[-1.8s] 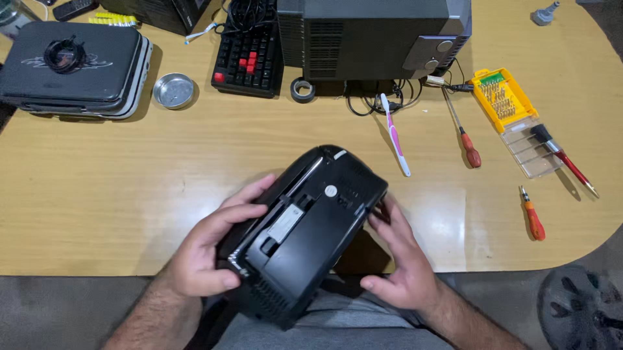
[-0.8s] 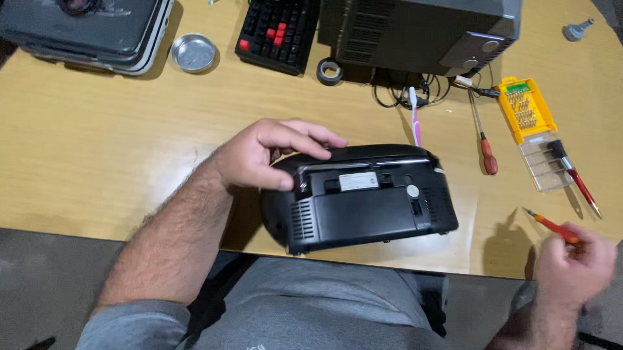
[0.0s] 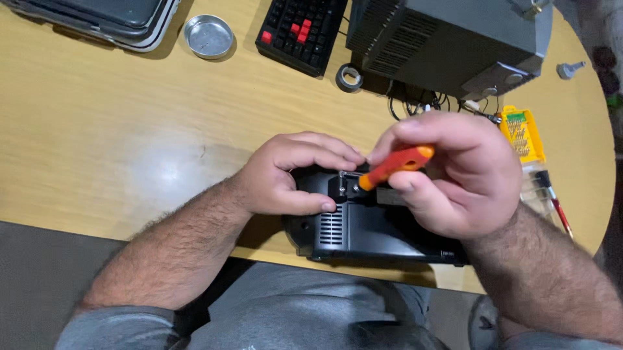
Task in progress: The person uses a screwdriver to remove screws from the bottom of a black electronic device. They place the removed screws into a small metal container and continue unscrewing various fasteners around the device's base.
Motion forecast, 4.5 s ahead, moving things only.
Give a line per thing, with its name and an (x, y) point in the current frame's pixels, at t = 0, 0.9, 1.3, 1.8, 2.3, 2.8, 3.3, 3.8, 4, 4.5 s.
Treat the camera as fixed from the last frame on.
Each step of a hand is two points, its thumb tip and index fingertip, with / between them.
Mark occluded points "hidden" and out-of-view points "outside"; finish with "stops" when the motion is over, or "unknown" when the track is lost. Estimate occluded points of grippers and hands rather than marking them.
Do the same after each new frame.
black portable radio: (375, 222) (382, 222) (383, 222) (377, 220) (372, 226) (374, 225) (377, 225) (393, 227) (397, 229) (390, 229)
red and orange bit screwdriver: (391, 167) (417, 157) (416, 166) (401, 162) (371, 170) (386, 175) (423, 173) (453, 184) (449, 192) (451, 179)
silver telescopic antenna: (352, 174) hidden hidden hidden hidden (382, 179) (383, 180) hidden hidden hidden
left hand: (337, 207)/(352, 170) (335, 208)/(351, 172) (335, 206)/(351, 171) (333, 205)/(346, 167) (335, 206)/(348, 172) (333, 206)/(344, 171) (334, 205)/(352, 169) (357, 195)/(360, 192) (359, 192)/(372, 185) (373, 188)/(343, 179)
right hand: (397, 177)/(404, 131) (396, 178)/(405, 133) (390, 180)/(402, 136) (379, 178)/(389, 126) (376, 186)/(371, 152) (407, 175)/(376, 147) (416, 177)/(388, 147) (410, 169)/(384, 155) (391, 200)/(384, 165) (389, 189)/(372, 140)

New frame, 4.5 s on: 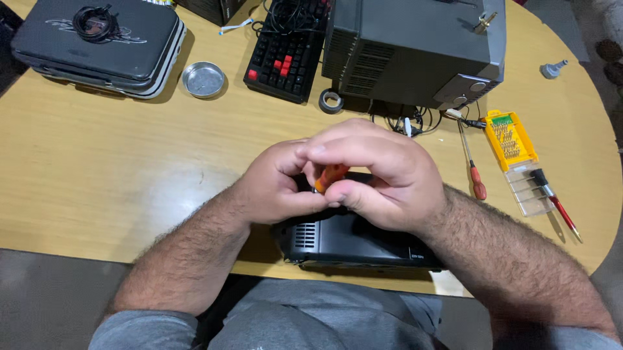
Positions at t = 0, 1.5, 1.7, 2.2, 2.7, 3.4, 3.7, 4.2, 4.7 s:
red and orange bit screwdriver: (330, 176) (322, 177) (321, 177) (317, 179) (320, 173) (321, 173) (319, 175) (320, 168) (315, 173)
left hand: (338, 196)/(309, 190) (326, 205)/(314, 195) (334, 201)/(305, 193) (314, 197)/(310, 194) (330, 206)/(307, 187) (330, 204)/(305, 188) (307, 194)/(325, 195) (328, 203)/(304, 188) (321, 204)/(312, 190)
right hand: (331, 193)/(313, 154) (338, 192)/(312, 155) (328, 200)/(312, 153) (334, 171)/(304, 160) (322, 176)/(312, 149) (321, 178)/(313, 150) (334, 169)/(309, 147) (326, 173)/(317, 140) (326, 197)/(315, 164)

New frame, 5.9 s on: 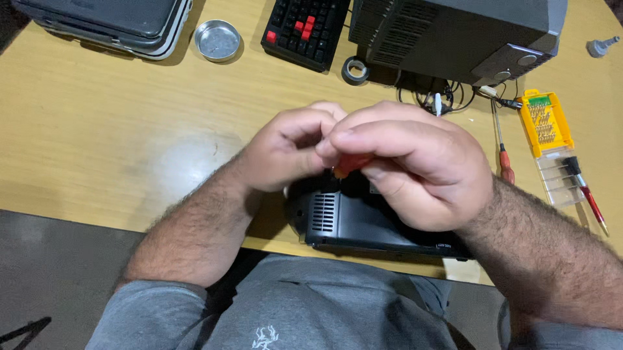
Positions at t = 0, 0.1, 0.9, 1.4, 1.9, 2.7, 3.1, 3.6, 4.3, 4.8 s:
black portable radio: (375, 212) (374, 213) (376, 212) (376, 211) (383, 213) (399, 204) (401, 205) (396, 205) stops
red and orange bit screwdriver: (350, 163) (355, 162) (351, 155) (356, 159) (363, 151) (547, 179) (510, 204) (496, 203) (503, 196) (502, 188)
silver telescopic antenna: hidden hidden hidden hidden hidden (409, 171) (407, 172) (377, 113) (344, 105) (356, 107)
left hand: (331, 156)/(340, 153) (322, 150)/(337, 155) (337, 161)/(343, 155) (337, 163)/(346, 163) (340, 163)/(348, 169) (327, 169)/(345, 182) (354, 177)/(363, 161) (347, 150)/(370, 112) (334, 146)/(348, 146) (343, 148)/(356, 131)
right hand: (366, 161)/(336, 138) (371, 175)/(343, 140) (367, 147)/(345, 131) (369, 154)/(362, 134) (363, 151)/(359, 142) (601, 179)/(605, 174) (537, 200)/(549, 195) (515, 194)/(527, 186) (479, 188)/(502, 177) (493, 183)/(505, 173)

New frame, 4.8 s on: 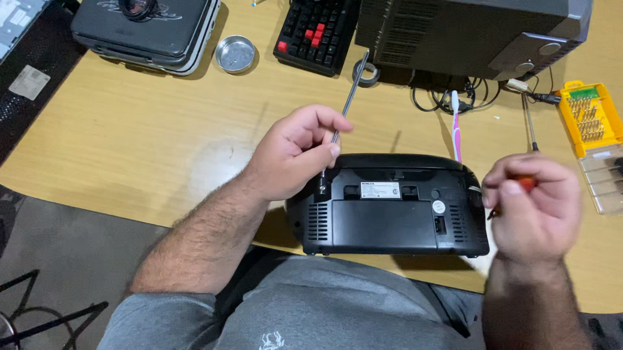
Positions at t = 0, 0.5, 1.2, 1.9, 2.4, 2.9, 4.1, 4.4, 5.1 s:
black portable radio: (387, 206) (382, 219) (386, 222) stops
red and orange bit screwdriver: (516, 188) (390, 180) (377, 164) (363, 172) (375, 158) (372, 165) (351, 147) stops
silver telescopic antenna: (347, 107) (353, 140) (358, 155) (443, 98) hidden hidden hidden hidden hidden
left hand: (335, 147)/(348, 130) (343, 139)/(366, 126) (338, 196)/(335, 174) (342, 195)/(340, 172) (346, 191)/(346, 170) (351, 188)/(351, 170) (354, 175)/(328, 162) (345, 166)/(362, 171) (346, 168)/(355, 165)
right hand: (506, 182)/(518, 171) (379, 194)/(362, 159) (378, 160)/(381, 140) (369, 188)/(352, 153) (391, 166)/(385, 133) (396, 155)/(358, 148) (370, 134)/(346, 119) (379, 133)/(352, 119) (356, 149)/(342, 113)

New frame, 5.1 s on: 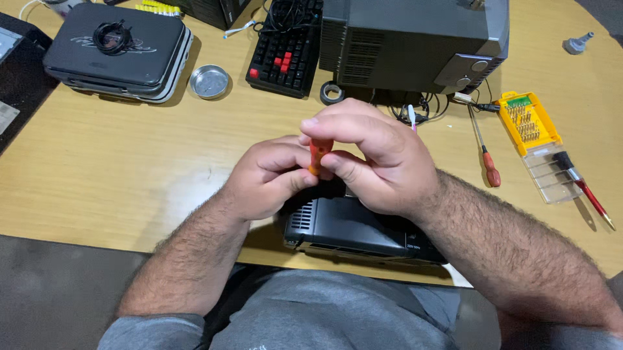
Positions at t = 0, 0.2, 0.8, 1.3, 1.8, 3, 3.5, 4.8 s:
black portable radio: (360, 224) (360, 224) (360, 223) (360, 224) (361, 222) (361, 224) (361, 222) (349, 213)
red and orange bit screwdriver: (319, 156) (319, 154) (322, 154) (319, 154) (319, 153) (330, 146) (344, 141) hidden
left hand: (317, 177)/(326, 174) (326, 183)/(310, 177) (326, 183)/(308, 174) (325, 180)/(310, 173) (328, 185)/(304, 178) (335, 181)/(312, 168) (311, 173)/(328, 169) (254, 135)/(255, 122)
right hand: (322, 157)/(307, 127) (328, 161)/(307, 125) (321, 162)/(306, 132) (323, 161)/(302, 130) (321, 161)/(301, 126) (311, 159)/(311, 123) (339, 148)/(335, 105) (349, 200)/(329, 189)

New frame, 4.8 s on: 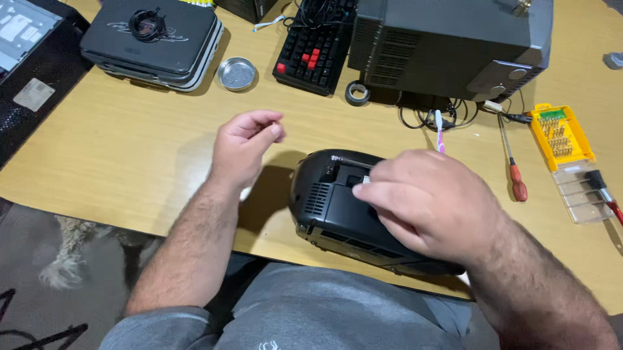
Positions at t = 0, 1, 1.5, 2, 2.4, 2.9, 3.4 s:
red and orange bit screwdriver: hidden hidden (418, 206) (416, 221) (399, 215) (428, 233) (558, 255)
silver telescopic antenna: (354, 162) (375, 169) (374, 171) (385, 98) (363, 87) (202, 92) (173, 122)
left hand: (280, 130)/(281, 117) (228, 105)/(229, 92) (353, 175)/(352, 168) (368, 145)/(348, 148) (364, 120)/(350, 130) (210, 131)/(213, 135) (176, 155)/(168, 163)
right hand: (376, 204)/(357, 190) (402, 213)/(394, 206) (394, 197)/(395, 194) (392, 212)/(395, 208) (375, 215)/(374, 206) (399, 226)/(401, 213) (532, 236)/(533, 230)

